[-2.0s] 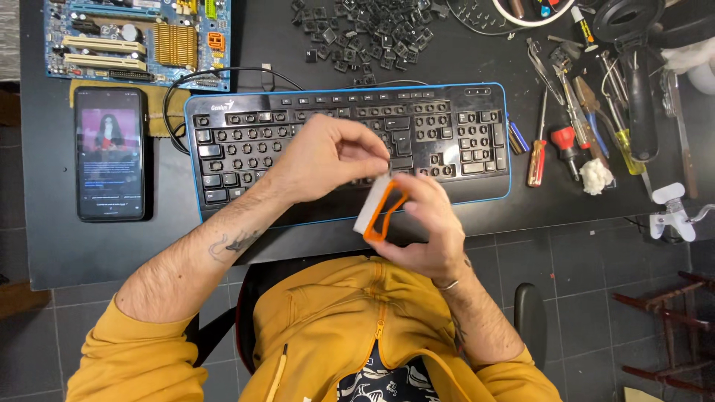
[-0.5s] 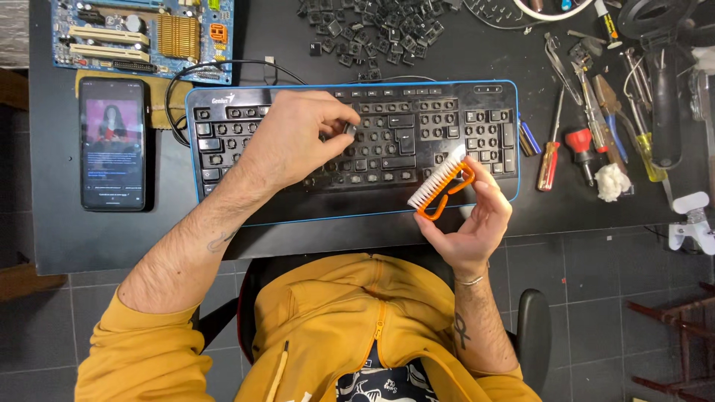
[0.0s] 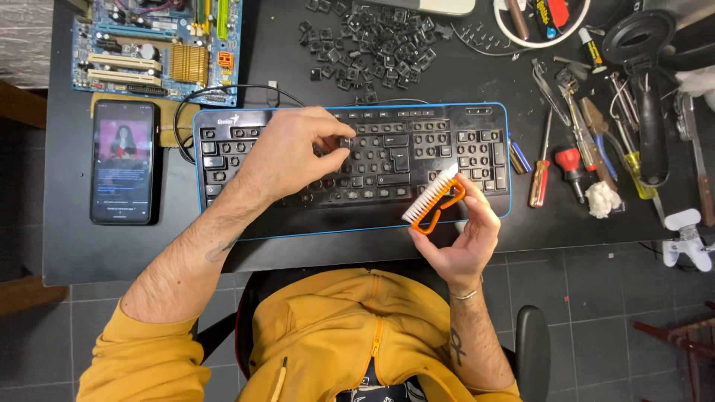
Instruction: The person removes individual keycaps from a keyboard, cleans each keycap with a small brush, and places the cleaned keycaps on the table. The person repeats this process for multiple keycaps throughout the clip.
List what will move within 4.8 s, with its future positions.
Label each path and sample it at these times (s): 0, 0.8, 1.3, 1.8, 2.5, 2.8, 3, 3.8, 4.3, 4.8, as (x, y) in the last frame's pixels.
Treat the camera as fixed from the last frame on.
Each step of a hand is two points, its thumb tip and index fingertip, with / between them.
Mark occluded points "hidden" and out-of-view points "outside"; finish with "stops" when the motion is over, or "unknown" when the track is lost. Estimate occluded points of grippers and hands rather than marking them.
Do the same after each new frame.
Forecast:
orange nail brush with white bristles: (435, 201) (431, 204) (434, 204) (435, 204) (399, 226) (367, 247) (362, 259) (398, 233) (375, 247) (352, 261)
black keycap: hidden hidden hidden (333, 25) (364, 190) (359, 198) (356, 202) (346, 220) (346, 228) (346, 236)
left hand: (341, 153)/(351, 137) (333, 35)/(338, 31) (317, 46)/(322, 34) (327, 24)/(335, 28) (355, 188)/(371, 180) (364, 237)/(369, 221) (354, 252)/(361, 244) (339, 223)/(346, 211) (358, 244)/(361, 232) (347, 247)/(346, 229)
right hand: (406, 225)/(467, 199) (409, 226)/(460, 203) (411, 226)/(465, 203) (411, 228)/(464, 203) (374, 251)/(426, 222) (346, 269)/(385, 245) (346, 282)/(380, 261) (369, 258)/(429, 239) (354, 275)/(398, 248) (340, 287)/(380, 267)

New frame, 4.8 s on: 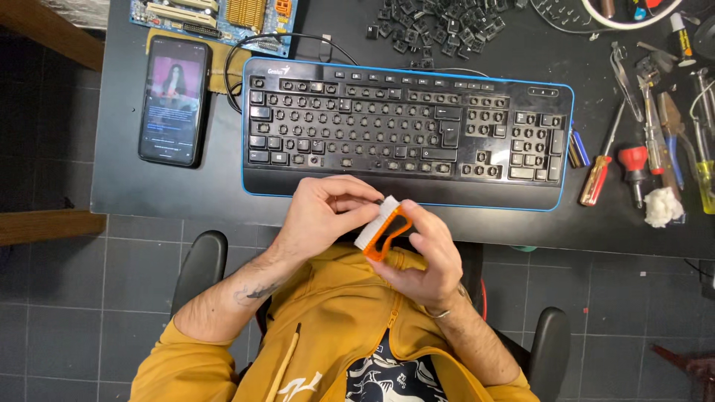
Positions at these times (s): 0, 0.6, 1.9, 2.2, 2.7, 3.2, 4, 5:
orange nail brush with white bristles: (383, 228) (409, 220) (498, 190) (499, 191) (499, 191) (496, 189) stops
black keycap: (380, 202) (384, 207) hidden hidden hidden (404, 111) (398, 109) hidden
left hand: (379, 213)/(381, 196) (383, 213)/(389, 192) (308, 108)/(357, 91) (319, 111)/(352, 105) (349, 121)/(380, 113) (397, 112)/(402, 111) (394, 115)/(398, 110) (396, 123)/(391, 126)
right hand: (366, 253)/(414, 237) (382, 244)/(439, 232) (465, 207)/(534, 203) (466, 207)/(535, 202) (466, 207)/(534, 200) (461, 200)/(535, 195) stops

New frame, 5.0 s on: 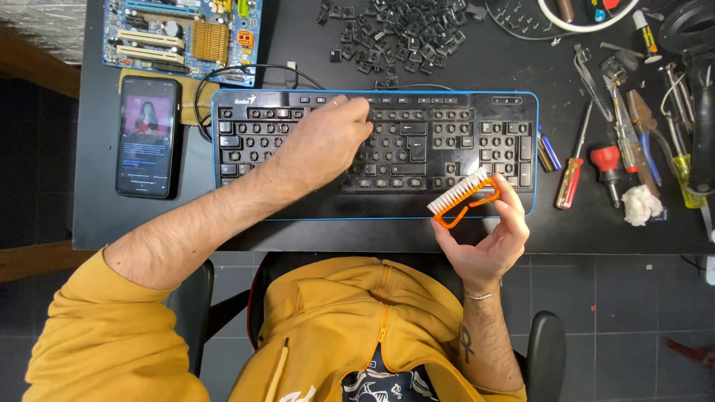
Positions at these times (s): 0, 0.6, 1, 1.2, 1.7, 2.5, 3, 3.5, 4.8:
orange nail brush with white bristles: (464, 198) (462, 204) (459, 204) (459, 201) (462, 202) (459, 198) (452, 202) (389, 200) (399, 202)
black keycap: hidden hidden hidden hidden outside (346, 58) (372, 156) hidden hidden
left hand: (370, 141)/(366, 144) (300, 42)/(320, 5) (328, 18)/(335, 3) (331, 20)/(338, 8) outside (341, 55)/(346, 50) (368, 150)/(376, 135) (379, 188)/(390, 185) (388, 198)/(396, 192)
right hand: (434, 211)/(500, 203) (433, 222)/(495, 210) (430, 222)/(492, 208) (431, 220)/(491, 205) (433, 218)/(493, 206) (431, 214)/(490, 200) (421, 218)/(485, 203) (367, 225)/(419, 196) (376, 227)/(438, 194)

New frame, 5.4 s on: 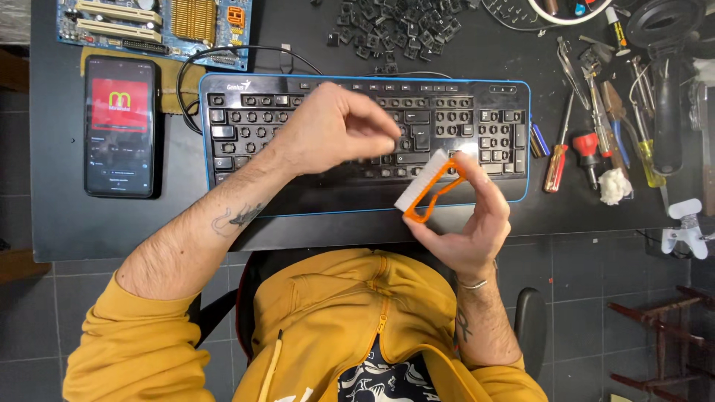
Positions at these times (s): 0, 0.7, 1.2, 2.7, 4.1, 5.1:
orange nail brush with white bristles: (430, 186) (398, 206) (410, 199) (393, 196) (462, 183) (464, 184)
black keycap: (397, 143) (406, 155) hidden hidden hidden (365, 177)
left hand: (393, 147)/(403, 130) (400, 160)/(408, 140) (406, 183)/(417, 163) (403, 163)/(410, 154) (368, 157)/(375, 156) (356, 189)/(367, 173)
right hand: (403, 213)/(481, 176) (378, 234)/(434, 199) (383, 225)/(444, 210) (372, 220)/(419, 213) (428, 205)/(493, 191) (432, 201)/(495, 191)

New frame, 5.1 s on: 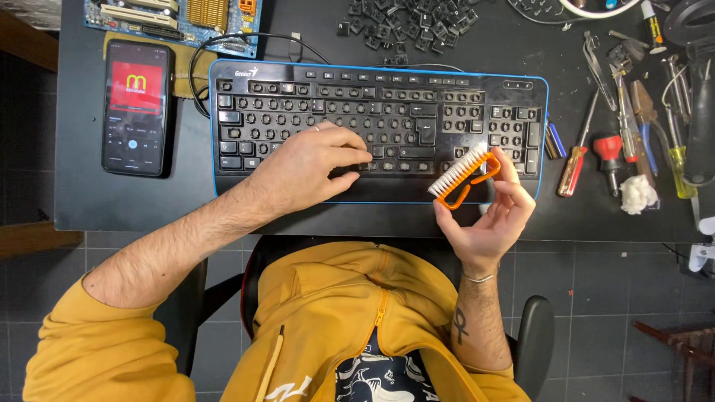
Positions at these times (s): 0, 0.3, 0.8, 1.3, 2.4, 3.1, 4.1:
left hand: (355, 176)/(367, 161) (363, 172)/(370, 160) (359, 166)/(382, 149) (359, 170)/(374, 146) (353, 164)/(367, 153) outside outside
right hand: (431, 193)/(495, 185) (432, 192)/(494, 184) (433, 199)/(501, 189) (434, 199)/(504, 183) (429, 201)/(493, 179) (435, 206)/(492, 181) (437, 206)/(494, 184)

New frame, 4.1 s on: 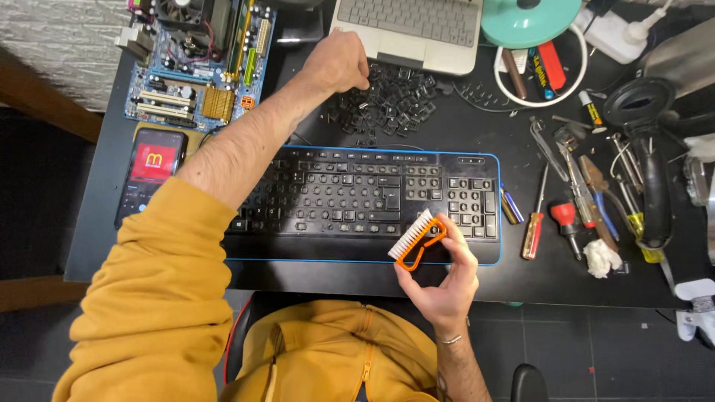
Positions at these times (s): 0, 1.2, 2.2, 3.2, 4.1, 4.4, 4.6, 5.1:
orange nail brush with white bristles: (418, 240) (420, 240) (414, 240) (345, 269) (358, 253) (350, 261) (381, 247) (362, 247)
left hand: (372, 90)/(368, 79) (367, 98)/(368, 87) (372, 130)/(375, 129) (366, 218)/(373, 203) (366, 225)/(372, 213) (365, 209)/(371, 196) (362, 221)/(370, 202) (367, 227)/(375, 214)
right hand: (399, 263)/(442, 243) (401, 261)/(444, 242) (396, 264)/(438, 242) (335, 297)/(354, 274) (344, 269)/(353, 248) (338, 278)/(347, 256) (360, 263)/(383, 245) (347, 263)/(361, 245)

